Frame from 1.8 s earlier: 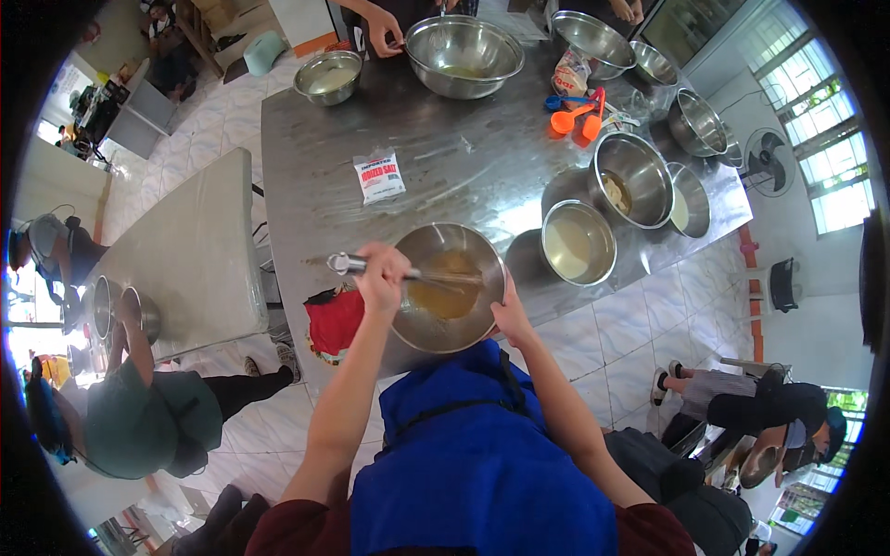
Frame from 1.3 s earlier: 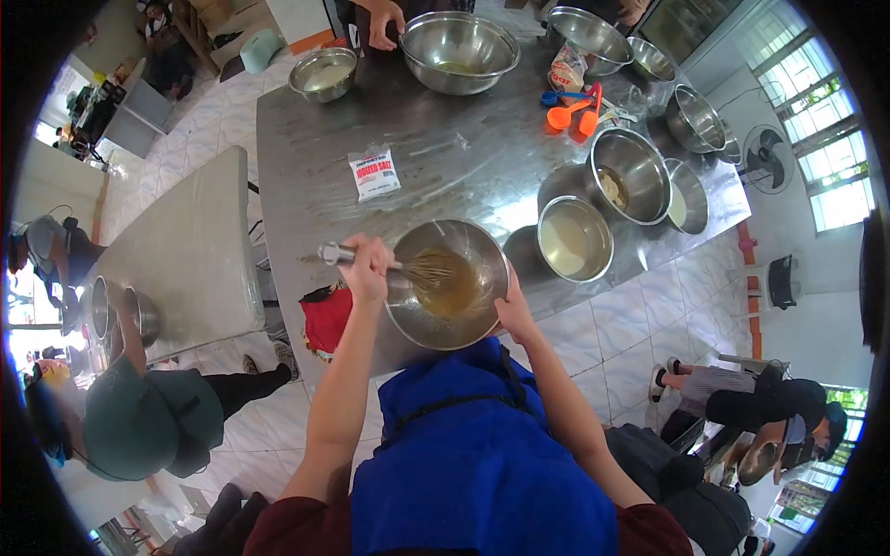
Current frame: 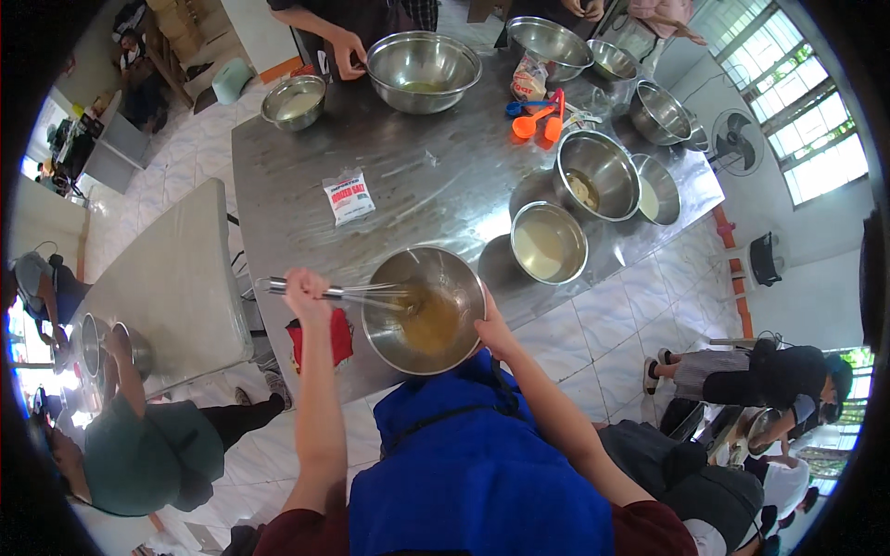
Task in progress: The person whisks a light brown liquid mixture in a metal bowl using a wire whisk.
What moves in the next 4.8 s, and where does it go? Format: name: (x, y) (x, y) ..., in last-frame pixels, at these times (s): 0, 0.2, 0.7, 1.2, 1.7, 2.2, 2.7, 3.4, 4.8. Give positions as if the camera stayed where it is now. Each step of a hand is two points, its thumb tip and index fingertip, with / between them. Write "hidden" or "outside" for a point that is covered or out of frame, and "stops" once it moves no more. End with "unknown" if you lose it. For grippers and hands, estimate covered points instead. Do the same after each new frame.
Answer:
metal wire whisk: (350, 293) (348, 302) (368, 307) (381, 302) (379, 310) (372, 303) (368, 290) (366, 305) (331, 305)
left hand: (300, 270)/(300, 287) (313, 271)/(309, 289) (342, 268)/(333, 286) (358, 268)/(349, 284) (341, 271)/(336, 291) (329, 272)/(326, 290) (326, 264)/(322, 279) (327, 261)/(322, 278) (291, 276)/(292, 294)

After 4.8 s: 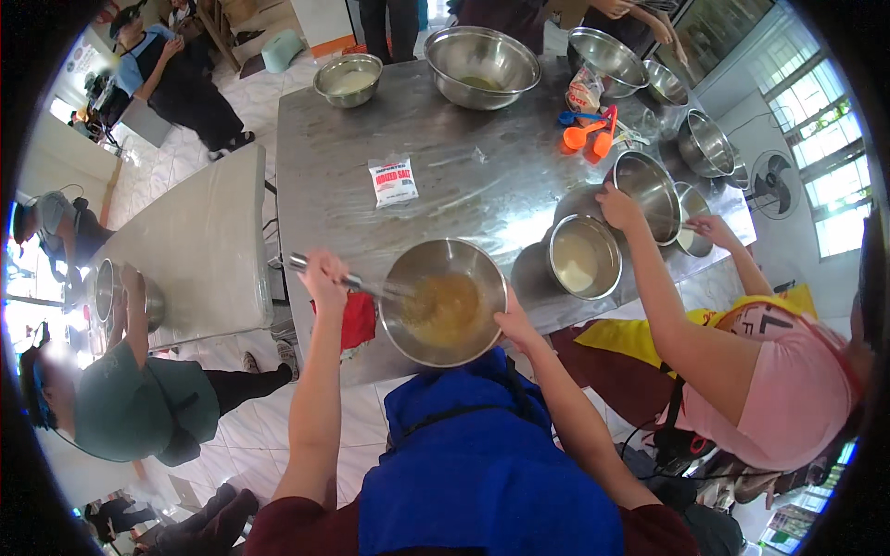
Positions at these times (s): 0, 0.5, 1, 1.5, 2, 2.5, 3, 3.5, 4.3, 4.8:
metal wire whisk: (364, 285) (374, 296) (395, 303) (404, 297) (403, 281) (394, 281) (381, 277) (434, 326) (412, 329) (418, 355)
steel mixing bowl with brown mixture: (444, 302) (446, 304) (451, 302) (448, 304) (447, 302) (440, 306) (449, 303) (462, 294) stops
left hand: (328, 250)/(326, 267) (337, 255)/(334, 273) (347, 261)/(345, 279) (357, 258)/(353, 274) (366, 242)/(359, 260) (359, 245)/(356, 265) (355, 260)/(354, 278) (408, 350)/(411, 333) (380, 361)/(386, 334) (397, 375)/(399, 353)
right hand: (496, 315)/(500, 275) (493, 317)/(498, 278) (496, 322)/(499, 284) (496, 324)/(498, 285) (495, 320)/(500, 284) (489, 328)/(491, 294) (498, 324)/(501, 291) (510, 316)/(518, 277) unknown

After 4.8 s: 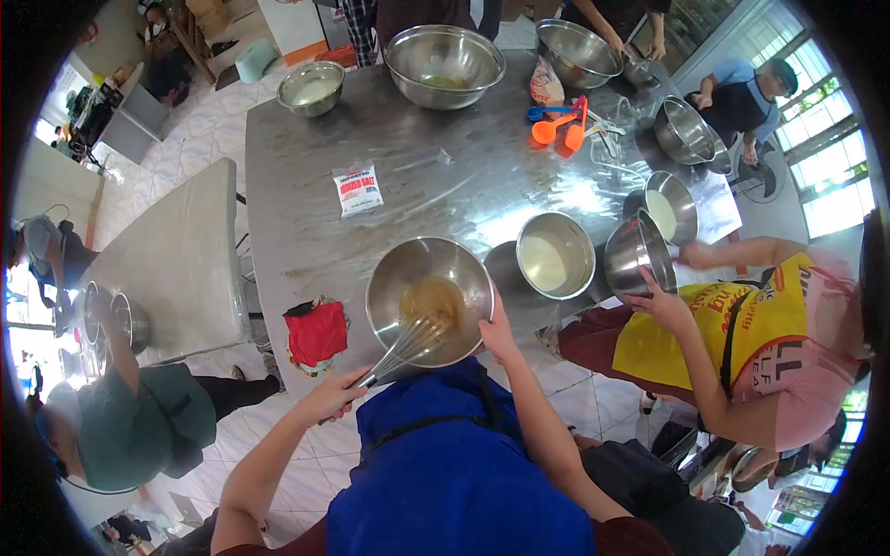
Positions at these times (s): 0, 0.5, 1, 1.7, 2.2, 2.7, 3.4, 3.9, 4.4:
metal wire whisk: (385, 366) (390, 361) (379, 350) (374, 316) (393, 326) (417, 363) (388, 353) (390, 364) (380, 363)
steel mixing bowl with brown mixture: (430, 302) (430, 300) (429, 302) (427, 315) (423, 320) (433, 307) (430, 309) (425, 306) (420, 306)
left hand: (365, 387)/(368, 364) (362, 385)/(367, 361) (356, 377)/(358, 351) (389, 311)/(379, 322) (390, 305)/(382, 321) (397, 413)/(406, 388) (369, 391)/(362, 368) (370, 399)/(369, 375) (360, 395)/(358, 374)
right hand: (479, 321)/(485, 280) (480, 323)/(485, 281) (480, 323)/(485, 281) (473, 332)/(477, 295) (469, 339)/(475, 303) (484, 333)/(492, 296) (484, 325)/(488, 287) (476, 321)/(481, 285) (475, 319)/(478, 279)

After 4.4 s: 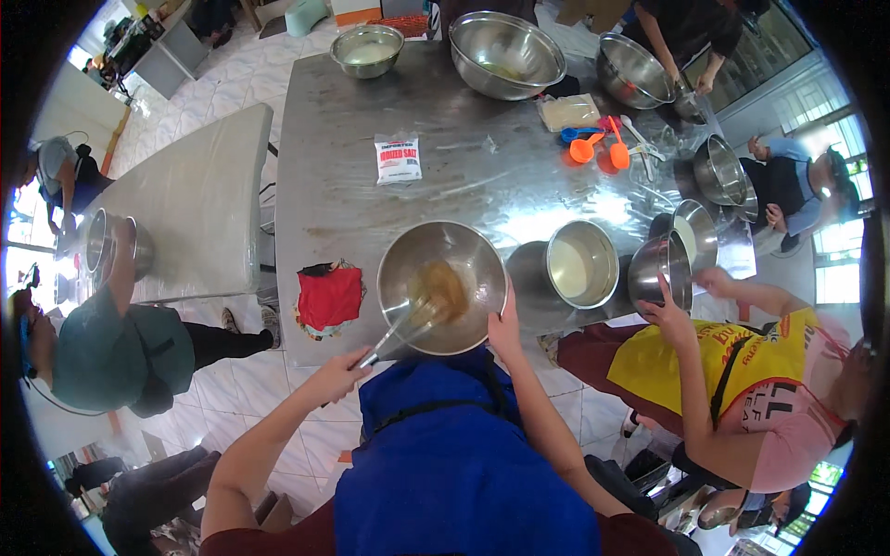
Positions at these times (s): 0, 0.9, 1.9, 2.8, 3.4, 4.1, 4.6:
metal wire whisk: (394, 338) (378, 332) (414, 335) (404, 336) (427, 325) (425, 323) (433, 331)
steel mixing bowl with brown mixture: (442, 288) (443, 285) (439, 283) (449, 280) (454, 285) (457, 289) (468, 308)
left hand: (367, 367)/(368, 345) (364, 362)/(369, 337) (375, 355)/(384, 328) (377, 345)/(388, 316) (392, 347)/(404, 318) (400, 349)/(410, 317) (392, 357)/(418, 330)
right hand: (494, 311)/(505, 272) (494, 312)/(505, 271) (489, 310)/(499, 271) (498, 306)/(506, 263) (506, 307)/(514, 263) (509, 312)/(518, 271) (514, 338)/(529, 301)

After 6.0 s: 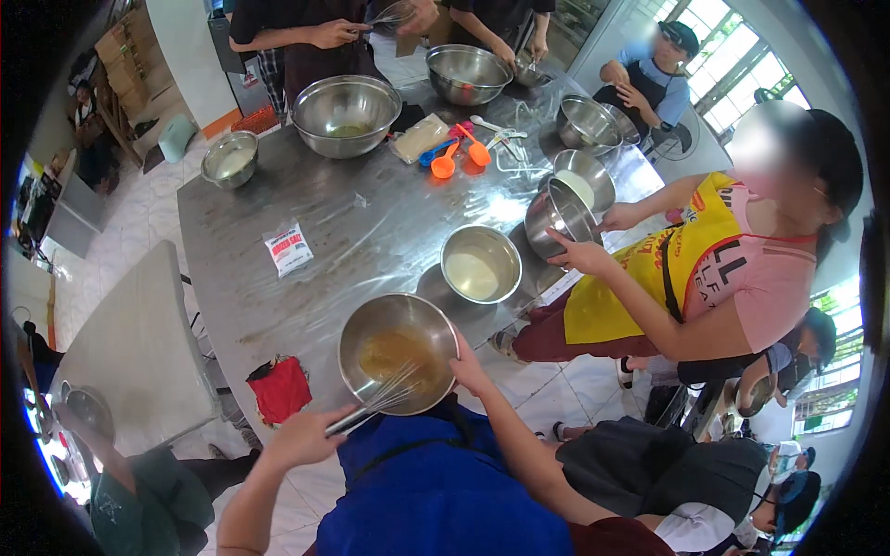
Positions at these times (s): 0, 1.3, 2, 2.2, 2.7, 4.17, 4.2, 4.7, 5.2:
metal wire whisk: (367, 407) (345, 382) (412, 381) (430, 383) (430, 375) (329, 388) (337, 389) (318, 418) (346, 403)
steel mixing bowl with brown mixture: (399, 354) (385, 345) (440, 351) (454, 354) (455, 360) (366, 352) (366, 351) (361, 352) (367, 343)
left hand: (337, 435)/(347, 402) (336, 421)/(335, 388) (377, 413)/(392, 386) (389, 413)/(405, 386) (397, 410)/(409, 381) (313, 436)/(307, 403) (318, 439)/(313, 406) (301, 453)/(298, 418) (320, 441)/(317, 410)
right hand: (450, 363)/(448, 321) (439, 351)/(432, 310) (485, 382)/(493, 345) (494, 388)/(508, 353) (495, 394)/(509, 361) (419, 352)/(409, 319) (417, 352)/(407, 318) (408, 344)/(391, 304) (417, 341)/(402, 300)

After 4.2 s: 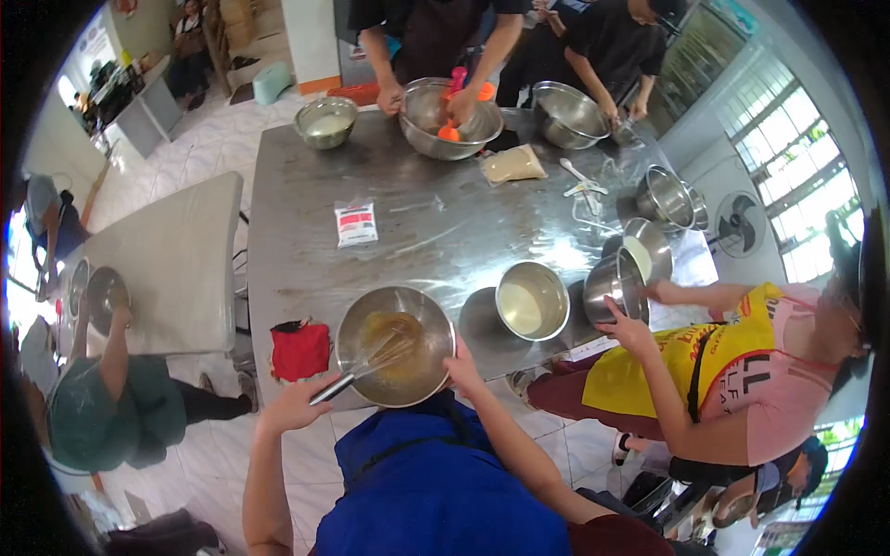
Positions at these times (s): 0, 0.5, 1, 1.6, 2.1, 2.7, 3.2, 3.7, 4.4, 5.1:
metal wire whisk: (360, 371) (331, 391) (363, 386) (348, 384) (363, 358) (356, 360) (344, 374) (372, 367) (349, 388) (321, 417)
steel mixing bowl with brown mixture: (396, 346) (394, 345) (401, 339) (397, 340) (394, 343) (391, 347) (405, 341) (408, 339) (398, 345) (368, 353)
left hand: (323, 409)/(330, 378) (301, 416)/(311, 384) (324, 412)/(332, 383) (308, 403)/(320, 379) (320, 389)/(331, 361) (322, 391)/(334, 363) (316, 396)/(330, 369) (329, 387)/(348, 361) (317, 411)/(331, 383) (305, 450)/(307, 418)
right hand: (445, 363)/(446, 329) (440, 354)/(438, 311) (449, 353)/(448, 311) (444, 358)/(446, 319) (443, 351)/(443, 313) (446, 361)/(443, 324) (450, 357)/(450, 324) (457, 358)/(458, 317) (446, 355)/(442, 317) (417, 351)/(408, 315)

